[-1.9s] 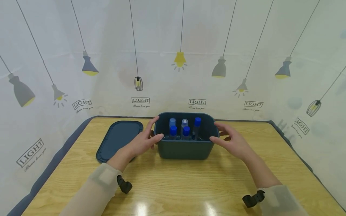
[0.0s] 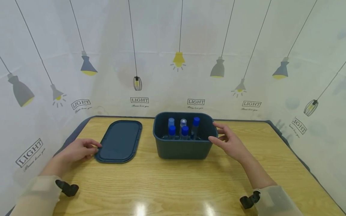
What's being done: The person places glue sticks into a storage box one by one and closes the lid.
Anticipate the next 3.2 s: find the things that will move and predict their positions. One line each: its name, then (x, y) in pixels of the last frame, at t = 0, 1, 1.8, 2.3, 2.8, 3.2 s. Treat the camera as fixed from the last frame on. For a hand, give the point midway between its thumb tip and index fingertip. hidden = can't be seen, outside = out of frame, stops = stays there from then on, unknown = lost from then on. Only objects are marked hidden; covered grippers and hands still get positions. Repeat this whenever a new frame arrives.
dark blue storage box lid: (119, 141) (117, 140) (120, 134) (128, 123) (137, 103) (151, 95)
left hand: (104, 147) (102, 143) (106, 133) (112, 122) (120, 101) (134, 92)

